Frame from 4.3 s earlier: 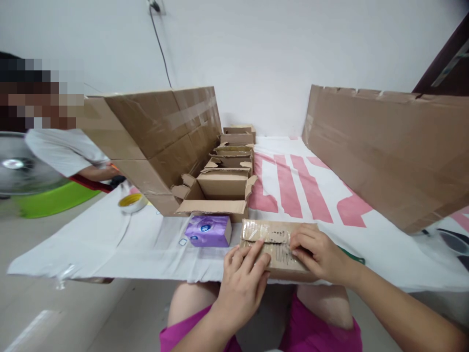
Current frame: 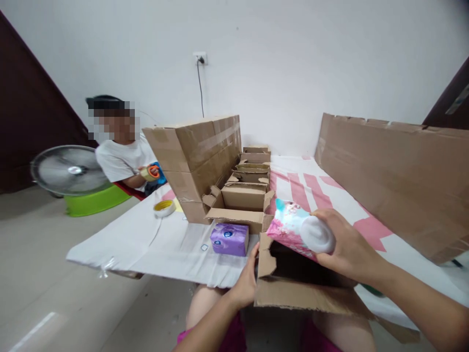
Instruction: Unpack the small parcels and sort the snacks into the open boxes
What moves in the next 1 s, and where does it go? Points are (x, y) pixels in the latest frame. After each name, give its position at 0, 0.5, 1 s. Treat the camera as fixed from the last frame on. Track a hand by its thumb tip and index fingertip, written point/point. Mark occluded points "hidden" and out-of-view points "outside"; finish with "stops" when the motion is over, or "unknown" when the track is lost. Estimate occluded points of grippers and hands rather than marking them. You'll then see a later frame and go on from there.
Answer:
pink and turquoise wet wipes pack: (300, 233) (337, 254) (363, 229)
right hand: (325, 247)/(313, 217) (348, 259)/(347, 235) (370, 237)/(383, 216)

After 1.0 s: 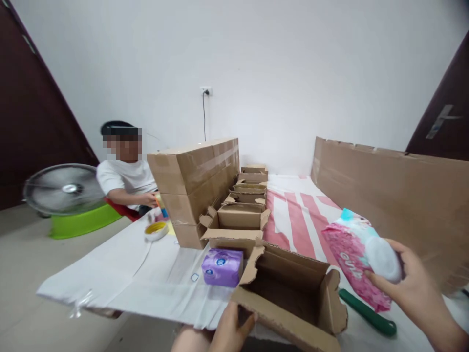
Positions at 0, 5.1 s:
small cardboard box with printed flaps: (289, 295) (233, 237)
left hand: (251, 314)/(249, 290) (230, 273)/(223, 277)

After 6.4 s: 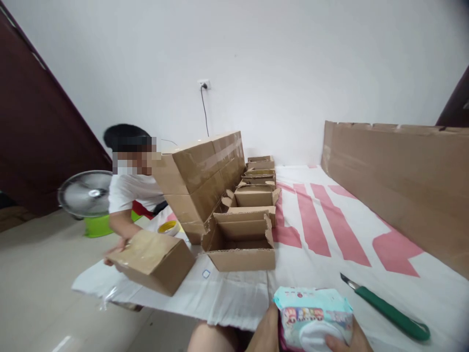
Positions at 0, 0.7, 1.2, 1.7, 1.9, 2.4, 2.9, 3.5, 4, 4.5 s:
pink and turquoise wet wipes pack: (314, 320) (245, 277) (244, 275) (244, 276) (244, 275) (248, 257) (242, 254) stops
tape-covered cardboard parcel: (152, 260) (152, 260) (152, 260) (152, 260) (152, 260) (152, 260) (152, 260) (170, 291) (262, 300) (294, 291)
left hand: outside/(290, 298) (229, 292)/(212, 265) (236, 291)/(233, 268) (238, 291)/(232, 270) (237, 292)/(233, 270) (243, 273)/(238, 252) (204, 281)/(197, 269) (145, 268)/(140, 263) (224, 304)/(219, 281) (253, 290)/(252, 265)
right hand: (325, 335)/(324, 300) (270, 303)/(273, 269) (272, 308)/(270, 305) (271, 311)/(270, 311) (271, 313)/(269, 312) (272, 313)/(269, 313) (272, 313)/(270, 313) (267, 329)/(264, 312) (299, 344)/(313, 286) (351, 292)/(347, 270)

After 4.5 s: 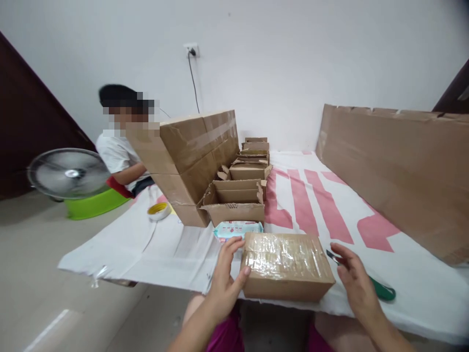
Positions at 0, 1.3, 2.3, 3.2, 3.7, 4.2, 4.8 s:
green utility knife: (371, 283) (371, 283) (371, 283) (371, 283) (371, 283) (371, 283) (351, 273)
left hand: (246, 265)/(245, 243) (250, 267)/(259, 256) (251, 265)/(259, 255) (248, 263)/(242, 249) (251, 266)/(244, 257) (249, 268)/(249, 252) (252, 267)/(260, 261)
right hand: (336, 265)/(333, 247) (286, 249)/(286, 255) (314, 272)/(314, 280) unknown

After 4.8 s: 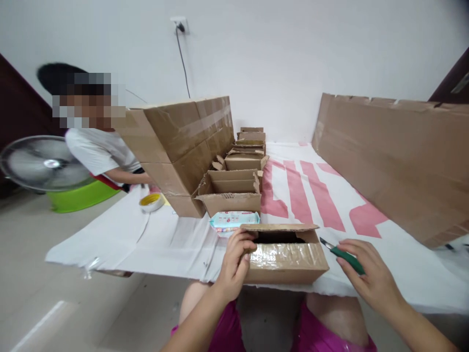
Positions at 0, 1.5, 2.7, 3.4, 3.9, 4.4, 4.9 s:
green utility knife: (346, 257) hidden (351, 261) (348, 258) (353, 239) (324, 260) (319, 260)
left hand: (249, 254)/(257, 249) (245, 254)/(251, 239) (247, 254)/(249, 234) (253, 257)/(256, 242) (263, 266)/(258, 244) stops
right hand: (341, 260)/(338, 249) (315, 226)/(313, 228) unknown

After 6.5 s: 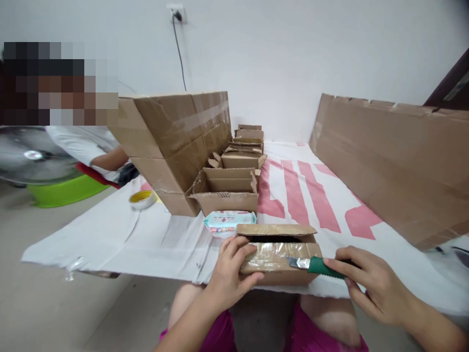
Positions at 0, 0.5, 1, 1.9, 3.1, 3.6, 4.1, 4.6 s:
green utility knife: (320, 266) (314, 265) (306, 267) (307, 270) (341, 260) (352, 268) stops
left hand: (260, 271)/(256, 250) (262, 272)/(257, 251) (261, 272)/(257, 253) (262, 269)/(257, 245) (275, 245)/(278, 252) (272, 265)/(277, 254) (269, 268)/(276, 271) (266, 293)/(271, 287)
right hand: (353, 277)/(327, 263) (345, 278)/(321, 262) (335, 286)/(313, 265) (329, 292)/(312, 265) (328, 256)/(323, 240) (326, 266)/(314, 267) unknown

